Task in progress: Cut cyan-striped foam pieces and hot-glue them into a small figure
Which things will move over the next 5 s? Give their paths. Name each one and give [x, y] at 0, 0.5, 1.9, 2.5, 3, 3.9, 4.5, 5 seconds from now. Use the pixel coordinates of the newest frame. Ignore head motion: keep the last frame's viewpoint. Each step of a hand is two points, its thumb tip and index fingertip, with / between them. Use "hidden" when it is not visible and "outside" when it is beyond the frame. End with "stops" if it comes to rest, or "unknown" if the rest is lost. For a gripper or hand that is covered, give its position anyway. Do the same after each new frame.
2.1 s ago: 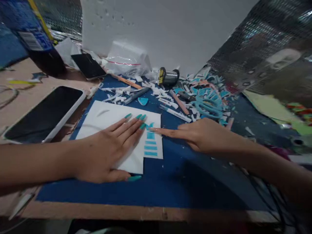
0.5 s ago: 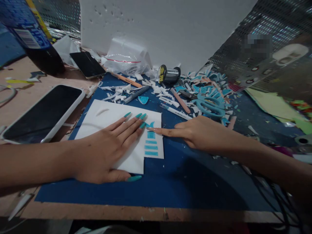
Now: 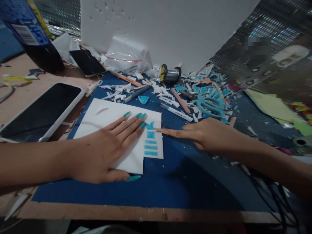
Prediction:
white foam sheet with cyan stripes: [121, 133] [121, 133] [121, 133] [121, 133] [121, 133] [121, 133] [117, 137] [114, 137]
green-handled craft knife: hidden hidden hidden hidden hidden [176, 112] [170, 129] [168, 132]
left hand: [129, 176]/[146, 132] [132, 177]/[146, 130] [132, 178]/[144, 130] [131, 176]/[144, 130] [130, 175]/[145, 130] [130, 176]/[143, 130] [124, 176]/[141, 142] [126, 177]/[139, 149]
right hand: [189, 132]/[159, 130] [192, 125]/[165, 124] [187, 120]/[153, 125] [188, 121]/[152, 125] [189, 122]/[154, 125] [199, 119]/[176, 108] [177, 132]/[166, 125] [186, 131]/[179, 136]

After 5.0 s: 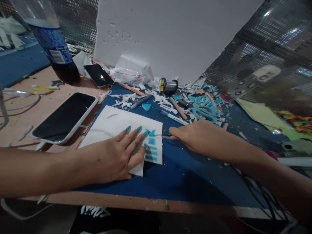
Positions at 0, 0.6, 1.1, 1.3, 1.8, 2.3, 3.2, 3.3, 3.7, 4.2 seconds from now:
white foam sheet with cyan stripes: [124, 139] [124, 139] [124, 139] [124, 139] [124, 139] [124, 139] [124, 142] [125, 142] [128, 136] [140, 116]
green-handled craft knife: [169, 135] [167, 136] [164, 137] [164, 136] [166, 136] [171, 136] [175, 117] [175, 117] [175, 118] [187, 128]
left hand: [133, 174]/[144, 150] [133, 175]/[144, 151] [135, 180]/[147, 152] [135, 179]/[147, 151] [136, 179]/[146, 152] [136, 178]/[146, 152] [132, 180]/[143, 154] [131, 175]/[142, 157] [129, 166]/[144, 163] [135, 151]/[152, 147]
right hand: [183, 134]/[178, 138] [176, 134]/[174, 137] [173, 135]/[173, 140] [174, 134]/[172, 138] [175, 135]/[175, 139] [185, 135]/[181, 138] [160, 118]/[173, 123] unknown

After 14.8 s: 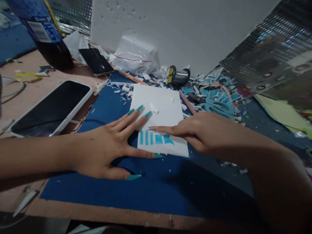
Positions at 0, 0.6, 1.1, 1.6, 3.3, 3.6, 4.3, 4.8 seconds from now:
right hand: [176, 134]/[151, 130] [175, 135]/[150, 132] [175, 134]/[151, 132] [179, 133]/[155, 129] [193, 128]/[164, 127] [188, 145]/[158, 144] [184, 146]/[153, 146] [186, 146]/[153, 145]

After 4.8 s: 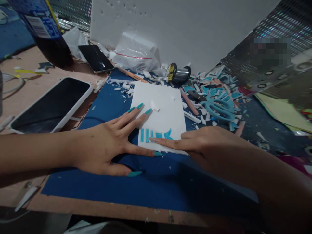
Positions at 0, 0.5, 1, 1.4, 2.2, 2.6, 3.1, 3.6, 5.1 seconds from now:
right hand: [186, 144]/[153, 142] [187, 144]/[154, 144] [187, 143]/[155, 144] [186, 142]/[155, 145] [188, 143]/[154, 143] [186, 143]/[154, 142] [190, 134]/[161, 130] [179, 135]/[157, 130] [178, 135]/[152, 132]

